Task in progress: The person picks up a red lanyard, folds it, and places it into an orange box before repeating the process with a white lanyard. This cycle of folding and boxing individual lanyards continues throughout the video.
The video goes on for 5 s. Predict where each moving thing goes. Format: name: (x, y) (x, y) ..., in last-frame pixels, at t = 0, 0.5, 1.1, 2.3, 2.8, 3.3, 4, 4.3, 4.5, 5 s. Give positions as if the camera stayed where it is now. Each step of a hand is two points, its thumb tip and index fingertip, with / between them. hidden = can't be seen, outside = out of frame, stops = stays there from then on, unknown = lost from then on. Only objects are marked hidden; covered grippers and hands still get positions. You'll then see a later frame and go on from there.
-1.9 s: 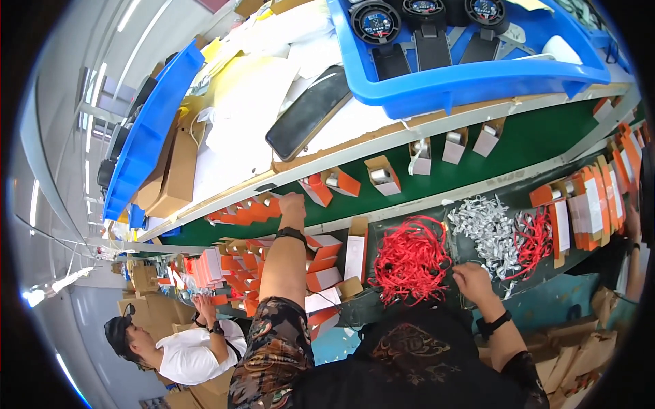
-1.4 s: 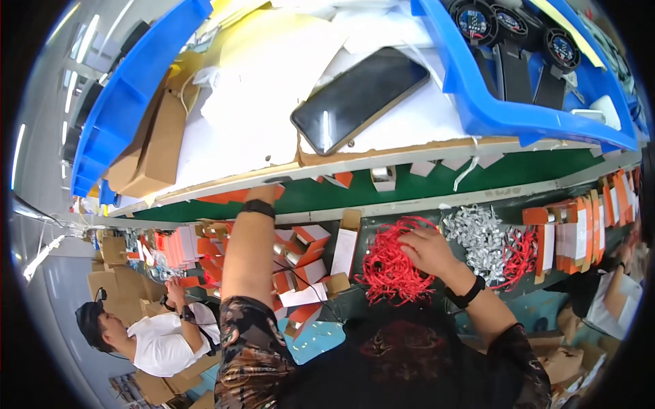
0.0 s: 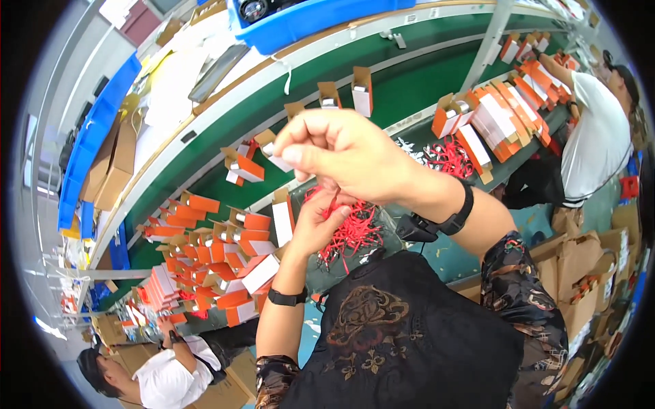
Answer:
red lanyard: (334, 199) (290, 182) (293, 232) (330, 206) (312, 236) (284, 208) (244, 203) (232, 201) (199, 194) hidden
small bundled white cord: hidden hidden (408, 200) (314, 176) (306, 230) (268, 193) hidden hidden hidden hidden
left hand: (346, 212)/(346, 198) (219, 218)/(240, 224) (247, 240)/(252, 228) (333, 218)/(330, 210) (285, 209)/(294, 223) (243, 188)/(261, 191) (274, 202)/(284, 187) (220, 196)/(220, 196) (186, 187)/(185, 183) (195, 187)/(197, 183)
right hand: (284, 147)/(277, 152) (368, 191)/(363, 192) (410, 207)/(413, 201) (337, 191)/(328, 183) (305, 220)/(303, 217) (298, 207)/(288, 217) (273, 208)/(271, 195) (291, 181)/(290, 171) (321, 197)/(320, 191) (342, 189)/(341, 184)

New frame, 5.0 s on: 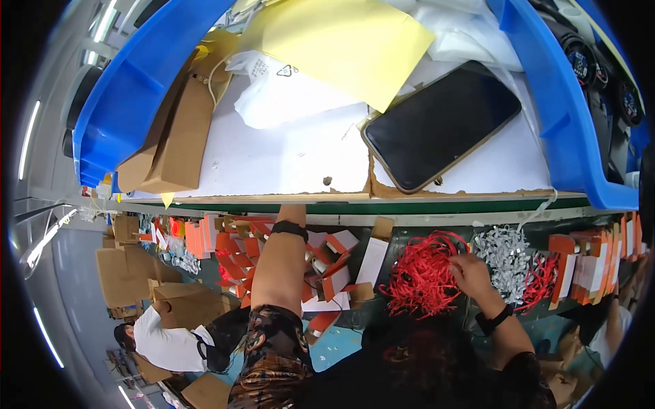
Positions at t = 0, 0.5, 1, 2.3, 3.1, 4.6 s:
open orange and white box: hidden hidden hidden (372, 316) (390, 334) (408, 321)
open orange and white box: (322, 324) (322, 324) (322, 324) (322, 324) (322, 324) (336, 322)
red lanyard: hidden hidden hidden (395, 325) (375, 356) (387, 342)
left hand: (279, 164)/(282, 158) (282, 174)/(283, 170) (289, 181)/(280, 179) (360, 369)/(353, 323) (386, 375)/(393, 321) (390, 357)/(375, 303)
right hand: (451, 268)/(453, 262) (464, 275)/(465, 270) (465, 287)/(467, 282) (413, 343)/(412, 304) (439, 353)/(431, 346) (342, 336)/(350, 330)

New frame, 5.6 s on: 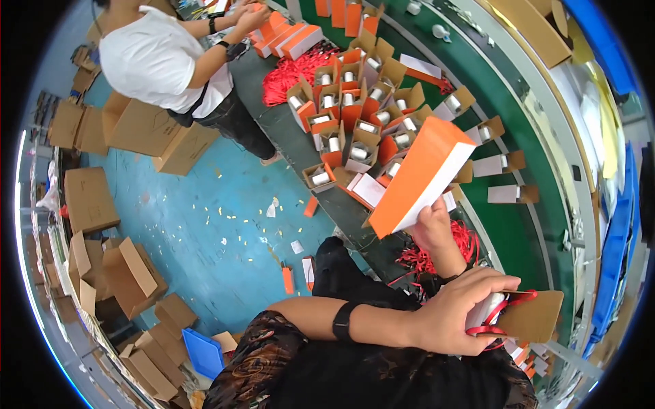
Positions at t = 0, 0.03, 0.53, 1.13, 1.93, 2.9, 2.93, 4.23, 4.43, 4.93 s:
open orange and white box: (507, 315) (505, 319) (350, 335) (372, 197) (490, 284) (481, 287) (481, 287) (501, 260) (518, 226) (500, 194)
open orange and white box: (422, 176) (421, 170) (259, 165) (295, 138) (295, 138) (295, 138) (295, 138) (295, 138) (295, 138) hidden
red lanyard: (493, 317) (490, 322) (299, 346) (366, 199) (494, 294) (512, 296) (512, 296) (512, 265) (532, 234) (511, 193)
left hand: (490, 334)/(517, 278) (488, 338)/(515, 280) (380, 345)/(357, 280) (368, 231)/(349, 175) (436, 278)/(450, 244) (446, 267)/(461, 263) (447, 267)/(462, 262) (475, 262)/(482, 234) (497, 239)/(498, 208) (496, 197)/(488, 175)
right hand: (423, 210)/(415, 180) (422, 207)/(413, 177) (268, 170)/(265, 156) (392, 232)/(397, 180) (456, 286)/(504, 273) (485, 277)/(490, 266) (486, 275)/(490, 266) (509, 289)/(516, 287) (496, 309)/(501, 308) (442, 327)/(444, 325)

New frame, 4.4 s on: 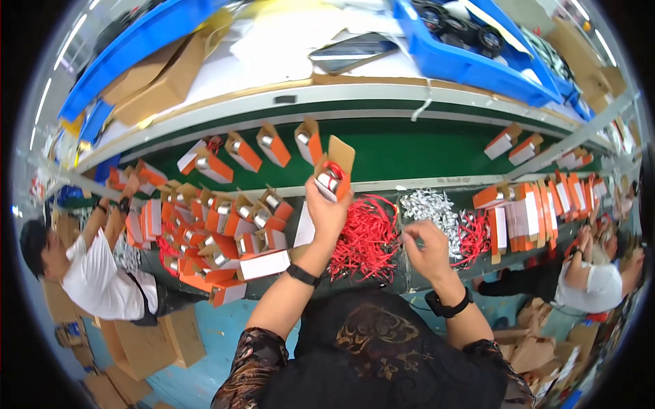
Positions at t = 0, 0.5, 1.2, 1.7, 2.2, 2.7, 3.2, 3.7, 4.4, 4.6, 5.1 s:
open orange and white box: (333, 174) (338, 151) (337, 156) stops
red lanyard: (334, 171) (335, 143) stops
red lanyard: hidden hidden (391, 216) (391, 215) (395, 225) (432, 206) (425, 216) (390, 243) (351, 270) (353, 267) (358, 259)
left hand: (350, 192)/(320, 176) (344, 153)/(322, 149) (351, 266)/(348, 254) (364, 247)/(358, 224) (374, 223)/(375, 219) (358, 196)/(368, 203) (421, 226)/(425, 208) (395, 258)/(396, 239) (345, 242)/(348, 257) (362, 256)/(359, 261) (360, 255)/(363, 254)
right hand: (408, 238)/(409, 233) (424, 277)/(424, 273) (397, 219)/(402, 220) (420, 203)/(415, 197) (430, 219)/(421, 212) (499, 191)/(484, 185) (408, 254)/(395, 240) (418, 251)/(421, 238) (433, 232)/(432, 220) (441, 230)/(440, 228) (446, 227)/(445, 225)

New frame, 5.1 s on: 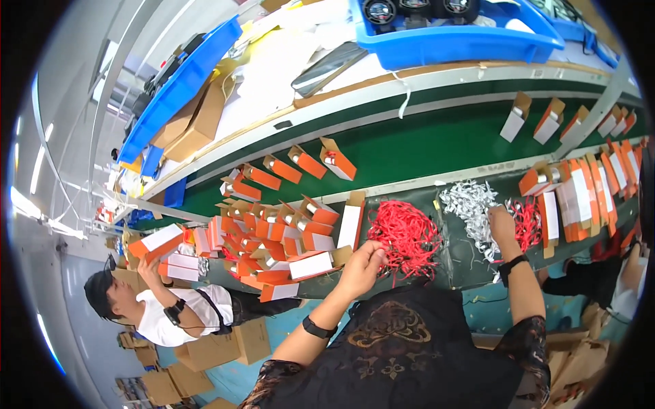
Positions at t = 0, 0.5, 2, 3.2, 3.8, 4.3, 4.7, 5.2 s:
red lanyard: (381, 256) (362, 229) (301, 190) hidden hidden hidden hidden hidden
small bundled white cord: (493, 209) (357, 225) hidden hidden hidden hidden hidden hidden
small bundled white cord: hidden hidden hidden hidden hidden (496, 234) (488, 264) (473, 249)
left hand: (382, 252)/(387, 251) (338, 212)/(347, 214) (293, 182)/(300, 180) (215, 186)/(221, 178) (372, 280)/(377, 276) (391, 261)/(386, 254) (419, 265)/(412, 263) (393, 246)/(394, 248)
right hand: (491, 219)/(490, 216) (374, 220)/(372, 212) (305, 195)/(296, 187) (452, 206)/(453, 198) (471, 234)/(470, 233) (487, 231)/(489, 229) (479, 261)/(479, 261) (466, 252)/(472, 243)

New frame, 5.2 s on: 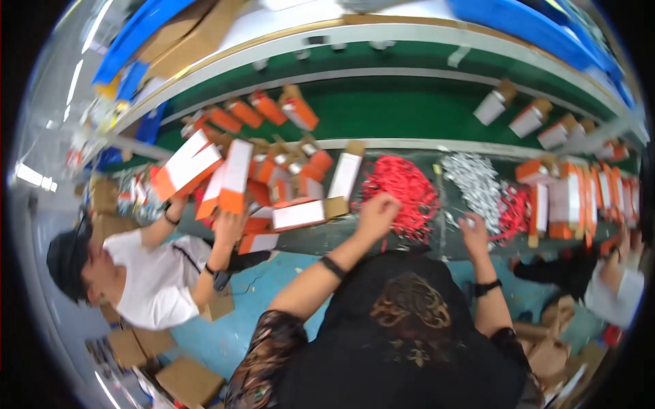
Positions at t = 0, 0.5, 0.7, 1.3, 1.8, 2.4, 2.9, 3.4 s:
red lanyard: (387, 220) (382, 140) (385, 194) (373, 202) (408, 208) (431, 192) (409, 180) (401, 208)
small bundled white cord: (468, 222) (453, 191) (416, 203) (448, 189) (441, 207) (455, 187) (441, 193) (424, 200)
left hand: (397, 204)/(397, 207) (337, 145)/(354, 155) (328, 116)/(362, 128) (328, 160)/(336, 166) (407, 205)/(399, 179) (429, 181)/(430, 194) (400, 128)/(411, 133) (389, 165)/(408, 173)
right hand: (461, 223)/(467, 216) (443, 195)/(441, 187) (398, 210)/(392, 188) (430, 181)/(436, 211) (427, 210)/(408, 208) (452, 194)/(453, 172) (419, 184)/(402, 198) (408, 206)/(410, 201)

